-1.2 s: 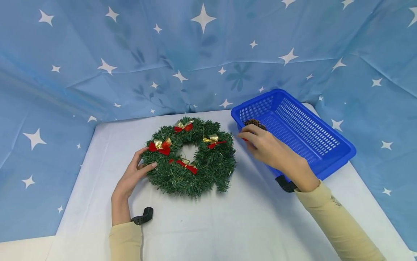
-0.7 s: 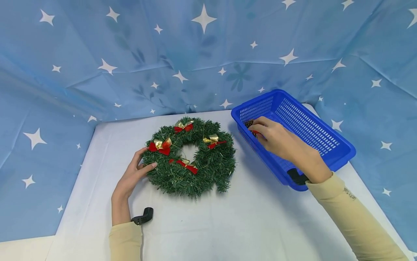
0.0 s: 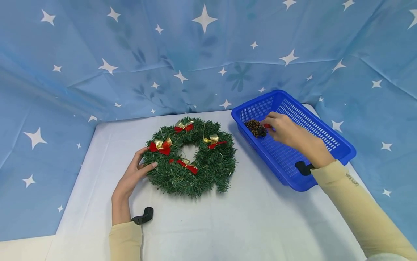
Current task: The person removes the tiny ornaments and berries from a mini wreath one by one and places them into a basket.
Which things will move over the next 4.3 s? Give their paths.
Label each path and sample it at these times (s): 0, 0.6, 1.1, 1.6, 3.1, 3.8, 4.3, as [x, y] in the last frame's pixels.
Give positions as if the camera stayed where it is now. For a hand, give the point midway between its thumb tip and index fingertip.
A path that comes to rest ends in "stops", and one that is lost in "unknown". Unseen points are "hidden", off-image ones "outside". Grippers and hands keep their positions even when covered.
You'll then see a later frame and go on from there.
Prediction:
small red berry: [267, 126] [271, 126] [272, 127] [272, 128] [272, 133] stops
right hand: [267, 128] [272, 128] [273, 129] [274, 131] [277, 133] [277, 125] [270, 120]

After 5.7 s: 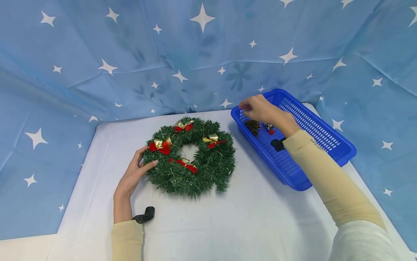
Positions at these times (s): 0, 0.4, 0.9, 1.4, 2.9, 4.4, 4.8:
right hand: [245, 110] [234, 111] [220, 115] [208, 117] [187, 129] [190, 128] [194, 126]

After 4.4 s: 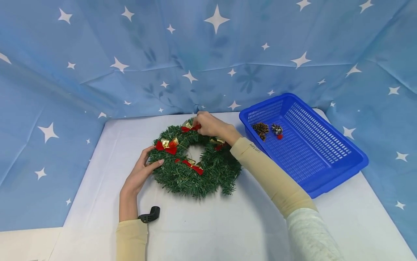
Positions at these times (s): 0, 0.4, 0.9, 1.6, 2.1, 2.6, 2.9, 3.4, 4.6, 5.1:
small red berry: [197, 127] [201, 125] [204, 122] [213, 118] [222, 117] [229, 116] [235, 115] [247, 115] [268, 123] [274, 129]
right hand: [198, 129] [202, 127] [204, 124] [213, 121] [222, 119] [229, 118] [235, 118] [247, 117] [268, 125] [274, 132]

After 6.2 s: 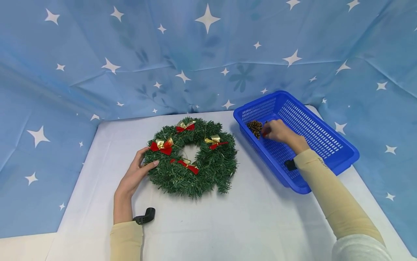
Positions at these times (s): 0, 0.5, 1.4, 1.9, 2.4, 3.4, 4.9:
right hand: [268, 135] [269, 135] [267, 129] [262, 124] [252, 122] [233, 124] [209, 130]

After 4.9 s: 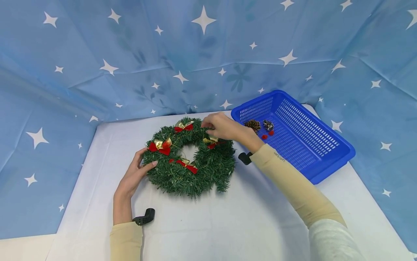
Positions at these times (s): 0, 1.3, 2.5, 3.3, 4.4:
small red berry: hidden hidden [165, 144] [166, 143] [175, 143]
right hand: [207, 130] [181, 139] [167, 147] [166, 146] [176, 147]

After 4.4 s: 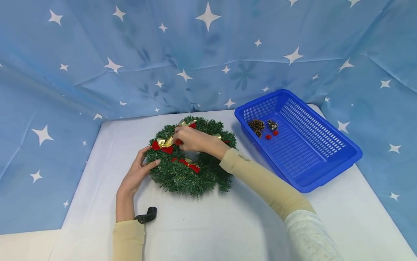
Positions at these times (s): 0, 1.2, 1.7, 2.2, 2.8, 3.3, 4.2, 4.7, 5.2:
small red berry: [179, 142] [194, 135] [201, 132] [212, 127] [224, 121] [235, 118] [249, 117] [255, 122] [262, 127]
right hand: [179, 146] [193, 138] [200, 135] [211, 129] [224, 124] [235, 120] [249, 119] [257, 123] [262, 129]

